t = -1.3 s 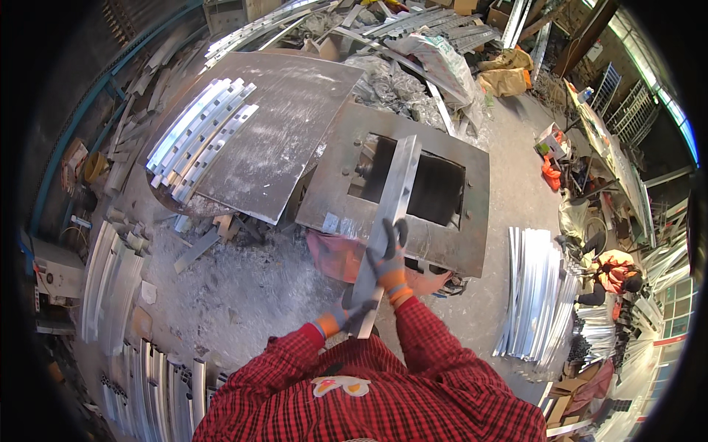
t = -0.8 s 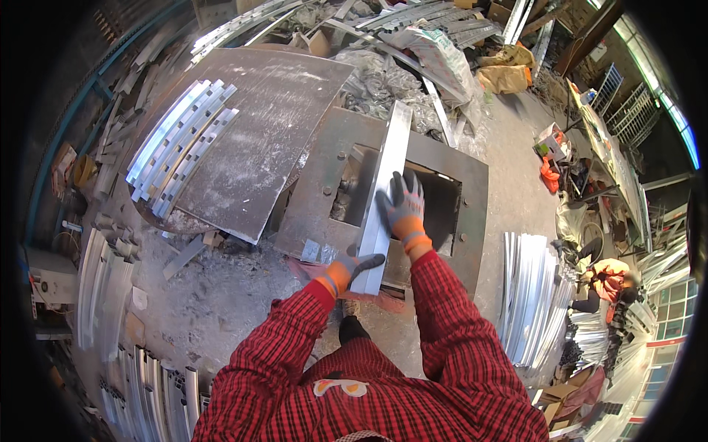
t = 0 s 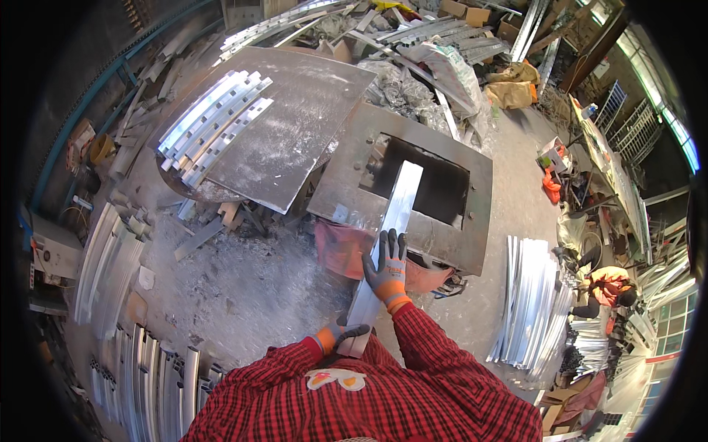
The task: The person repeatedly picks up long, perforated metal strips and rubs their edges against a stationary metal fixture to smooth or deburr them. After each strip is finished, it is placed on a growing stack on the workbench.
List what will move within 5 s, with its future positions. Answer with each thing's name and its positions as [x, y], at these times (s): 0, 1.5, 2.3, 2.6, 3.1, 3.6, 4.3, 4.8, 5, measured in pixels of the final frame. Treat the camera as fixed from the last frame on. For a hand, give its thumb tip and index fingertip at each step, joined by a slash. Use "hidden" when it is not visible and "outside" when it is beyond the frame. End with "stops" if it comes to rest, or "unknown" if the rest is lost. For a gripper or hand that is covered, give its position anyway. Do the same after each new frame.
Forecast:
pair of perforated silver metal strips: [387, 249] [402, 208] [412, 175] [404, 199] [345, 251] [278, 188] [273, 151] stops
left hand: [364, 325]/[364, 317] [387, 278]/[376, 270] [409, 228]/[388, 224] [388, 269]/[374, 257] [323, 330]/[313, 315] [278, 284]/[248, 259] [260, 226]/[238, 195] [241, 208]/[221, 192] [212, 202]/[194, 187]
right hand: [368, 255]/[385, 232] [381, 196]/[398, 173] [401, 154]/[413, 137] [388, 187]/[402, 167] [360, 244]/[373, 231] [275, 211]/[267, 216] [289, 215]/[285, 219] [279, 214]/[277, 217] [266, 218]/[268, 219]

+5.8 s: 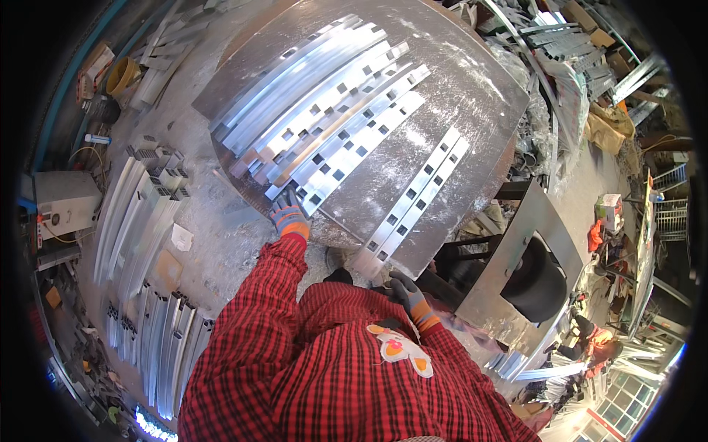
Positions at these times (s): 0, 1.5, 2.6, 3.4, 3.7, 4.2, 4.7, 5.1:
pair of perforated silver metal strips: [341, 124] [459, 211] [512, 304] [521, 278] [521, 273] [486, 335] [498, 313] [530, 264]
left hand: [316, 223]/[289, 191] [415, 290]/[420, 264] [448, 356]/[474, 344] [466, 339]/[491, 323] [468, 328]/[495, 317] [430, 375]/[427, 364] [445, 357]/[443, 345] [489, 320]/[505, 310]
right hand: [394, 281]/[390, 274] [442, 268]/[446, 241] [484, 327]/[489, 309] [517, 273]/[534, 259] [519, 266]/[535, 251] [461, 337]/[486, 323] [481, 316]/[505, 301] [530, 257]/[541, 245]

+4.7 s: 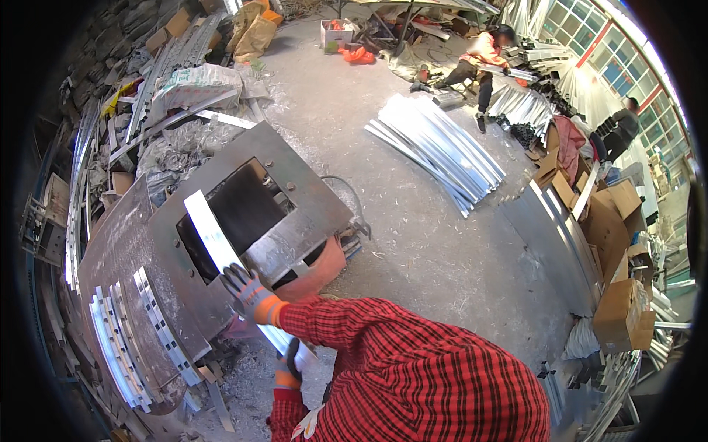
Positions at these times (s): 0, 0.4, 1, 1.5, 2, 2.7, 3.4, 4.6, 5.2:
pair of perforated silver metal strips: [240, 283] [214, 223] [269, 304] [224, 260] [215, 257] [240, 292] [226, 272] [209, 244] [268, 306]
left hand: [295, 347]/[293, 339] [253, 291]/[246, 269] [329, 357]/[327, 350] [284, 319]/[277, 302] [265, 317]/[264, 302] [311, 365]/[307, 352] [286, 340]/[284, 325] [265, 303]/[257, 284] [327, 364]/[319, 357]
right hand: [237, 305]/[224, 275] [199, 232]/[198, 212] [268, 331]/[254, 305] [226, 264]/[216, 243] [219, 288]/[218, 271] [258, 324]/[245, 307] [230, 295]/[219, 277] [203, 264]/[197, 237] [279, 349]/[268, 317]

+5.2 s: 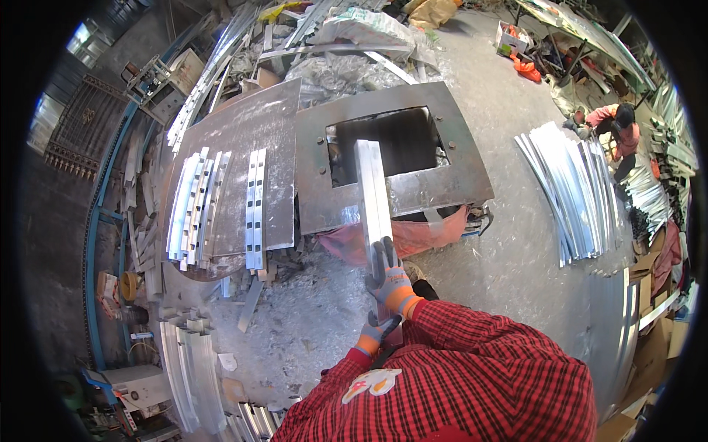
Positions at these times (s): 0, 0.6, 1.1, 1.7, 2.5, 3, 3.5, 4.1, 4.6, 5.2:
pair of perforated silver metal strips: [379, 234] [361, 141] [374, 203] [384, 227] [381, 216] [380, 181] [369, 171] [375, 222] [365, 160] [379, 195]
left hand: [396, 314]/[390, 306] [375, 205]/[377, 196] [400, 285]/[398, 276] [380, 298]/[391, 290] [404, 284]/[388, 274] [403, 253]/[388, 244] [386, 240]/[379, 233] [391, 314]/[387, 303] [379, 231]/[380, 225] [401, 276]/[396, 270]
right hand: [367, 276]/[376, 243] [346, 151]/[354, 126] [370, 246]/[370, 216] [381, 250]/[390, 216] [389, 228]/[386, 211] [388, 196]/[384, 179] [348, 182]/[349, 157] [356, 256]/[356, 231] [348, 173]/[348, 147] [362, 213]/[361, 188]

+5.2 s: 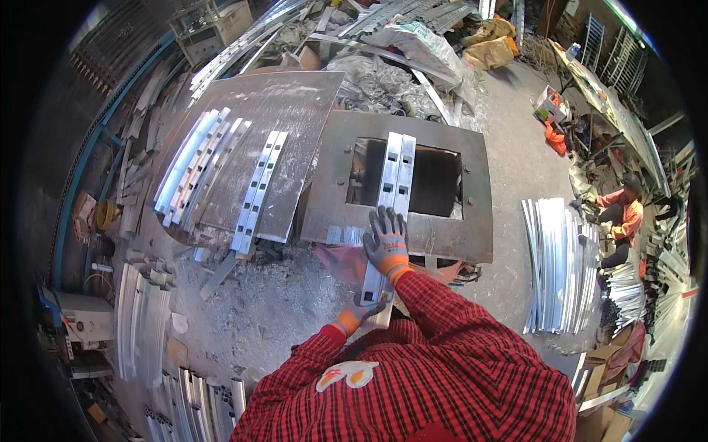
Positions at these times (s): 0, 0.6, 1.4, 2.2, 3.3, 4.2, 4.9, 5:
pair of perforated silver metal strips: [387, 224] [380, 250] [391, 215] [384, 232] [306, 205] [379, 220] [394, 199] [393, 219]
left hand: [382, 306]/[378, 298] [369, 327]/[367, 312] [392, 294]/[376, 270] [382, 306]/[362, 277] [247, 335]/[235, 297] [364, 324]/[355, 297] [403, 266]/[392, 255] [397, 292]/[388, 278]
right hand: [366, 236]/[373, 212] [379, 277]/[371, 275] [386, 255]/[397, 238] [369, 241]/[373, 218] [344, 248]/[343, 207] [366, 232]/[367, 222] [377, 196]/[385, 169] [374, 221]/[383, 192]

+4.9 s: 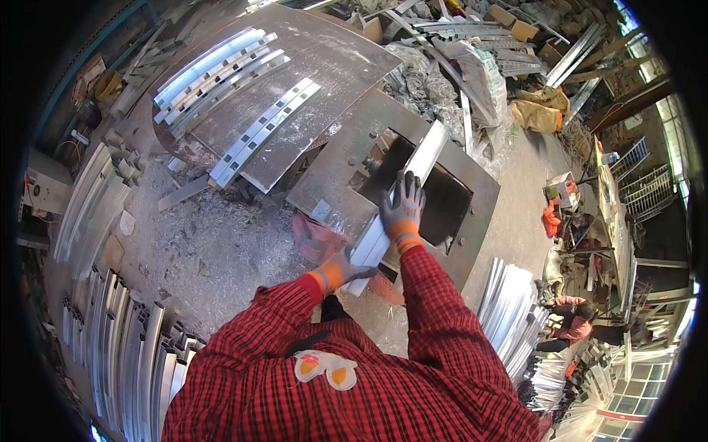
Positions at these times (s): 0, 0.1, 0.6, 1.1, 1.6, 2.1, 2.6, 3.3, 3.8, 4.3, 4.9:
pair of perforated silver metal strips: [398, 204] [388, 223] [383, 224] [385, 222] [383, 227] [405, 184] [372, 231] [404, 197] [358, 241] [400, 184] [377, 222]
left hand: [377, 273]/[369, 256] [360, 296]/[355, 276] [349, 302]/[337, 273] [355, 298]/[344, 275] [346, 306]/[343, 293] [378, 265]/[359, 242] [331, 323]/[323, 303] [377, 257]/[364, 244] [311, 323]/[311, 311] [375, 246]/[359, 241] [334, 300]/[332, 282]
right hand: [383, 193]/[402, 172] [368, 216]/[390, 192] [361, 223]/[384, 200] [361, 223]/[391, 206] [375, 235]/[396, 221] [385, 193]/[422, 185] [343, 259]/[370, 247] [386, 183]/[409, 163] [327, 257]/[345, 231] [388, 168]/[408, 152] [372, 223]/[397, 207]

